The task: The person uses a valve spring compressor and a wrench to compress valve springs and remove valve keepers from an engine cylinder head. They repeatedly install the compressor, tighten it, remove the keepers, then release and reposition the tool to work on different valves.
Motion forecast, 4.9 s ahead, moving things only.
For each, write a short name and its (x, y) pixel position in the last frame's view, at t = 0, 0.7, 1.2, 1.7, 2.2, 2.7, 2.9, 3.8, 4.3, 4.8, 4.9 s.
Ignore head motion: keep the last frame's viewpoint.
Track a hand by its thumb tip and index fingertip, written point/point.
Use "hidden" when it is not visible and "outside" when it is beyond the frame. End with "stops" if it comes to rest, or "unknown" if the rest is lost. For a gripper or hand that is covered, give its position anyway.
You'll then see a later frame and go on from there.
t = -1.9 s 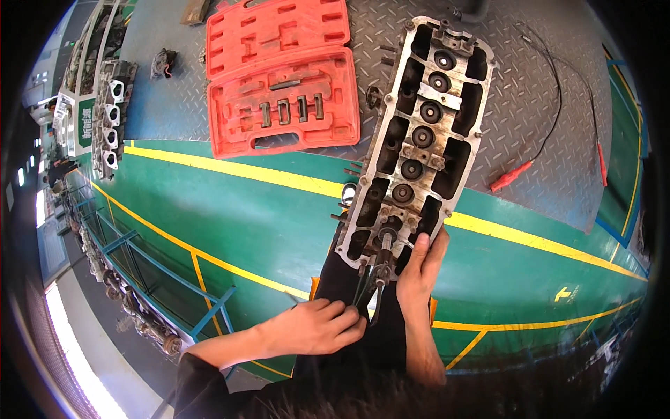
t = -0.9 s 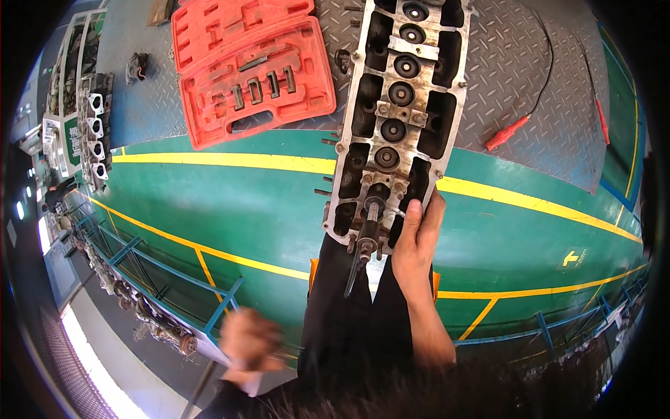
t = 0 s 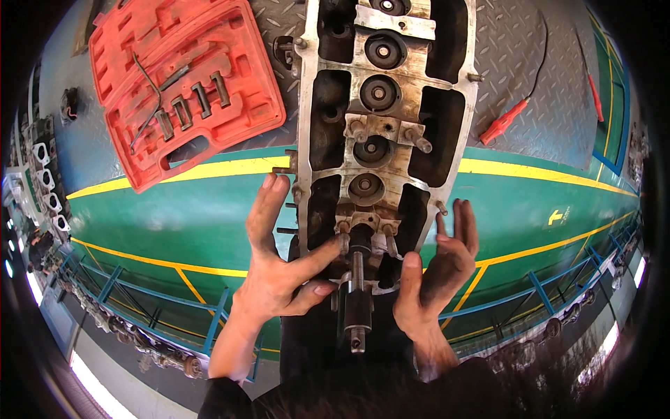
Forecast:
left hand: (334, 279)/(336, 241) (298, 301)/(296, 284) (369, 346)/(352, 301) (347, 279)/(345, 250) (355, 313)/(351, 254) (360, 309)/(341, 256) (354, 307)/(344, 252) (339, 299)/(341, 256) (339, 287)/(334, 239) (335, 289)/(321, 255) (347, 300)/(329, 273)
right hand: (414, 250)/(446, 229) (400, 287)/(392, 254) (408, 307)/(383, 242) (410, 296)/(385, 228) (432, 278)/(413, 256) (438, 256)/(422, 242) (430, 263)/(414, 251) (431, 259)/(414, 252) (409, 285)/(398, 250) (396, 281)/(392, 216) (401, 267)/(390, 213)

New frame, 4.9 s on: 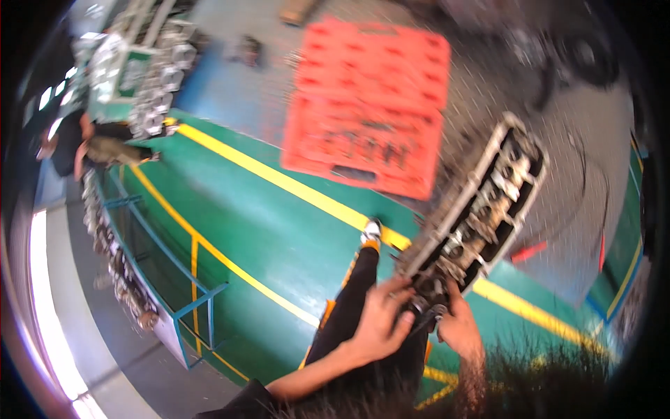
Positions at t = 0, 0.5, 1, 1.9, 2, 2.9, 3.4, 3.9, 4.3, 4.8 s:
left hand: (408, 313)/(409, 290) (433, 303)/(422, 290) (434, 307)/(427, 291) (431, 287)/(421, 274) (433, 284)/(422, 271) (433, 294)/(423, 283) (432, 292)/(422, 282) (433, 293)/(423, 283) (429, 295)/(420, 282) (394, 303)/(392, 288)
right hand: (441, 308)/(445, 275) (443, 284)/(436, 276) (440, 254)/(432, 248) (438, 242)/(425, 228) (438, 246)/(425, 231) (438, 257)/(438, 243) (440, 255)/(435, 256) (438, 252)/(431, 252) (438, 261)/(429, 248) (456, 288)/(451, 285)

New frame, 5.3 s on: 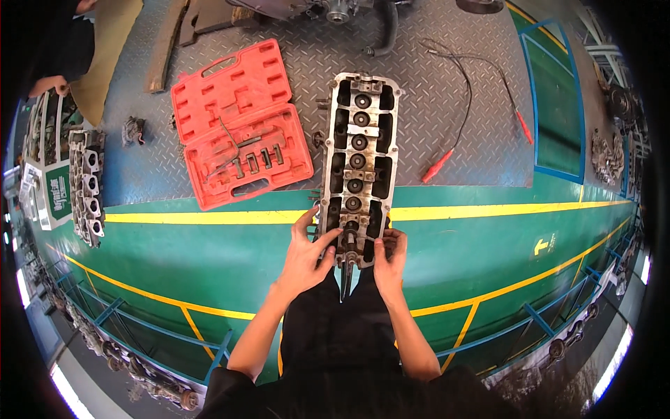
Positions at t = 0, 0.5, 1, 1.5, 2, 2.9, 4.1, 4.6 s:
left hand: (330, 247)/(338, 230) (338, 241)/(343, 228) (344, 233)/(351, 224) (353, 211)/(350, 210) (358, 202)/(353, 202) (354, 207)/(359, 199) (356, 213)/(354, 205) (322, 227)/(316, 220)
right hand: (378, 240)/(385, 232) (380, 243)/(387, 236) (378, 242)/(384, 235) (390, 203)/(382, 195) (409, 209)/(404, 203) (414, 234)/(409, 227) (413, 259)/(408, 253) (410, 278)/(404, 269)

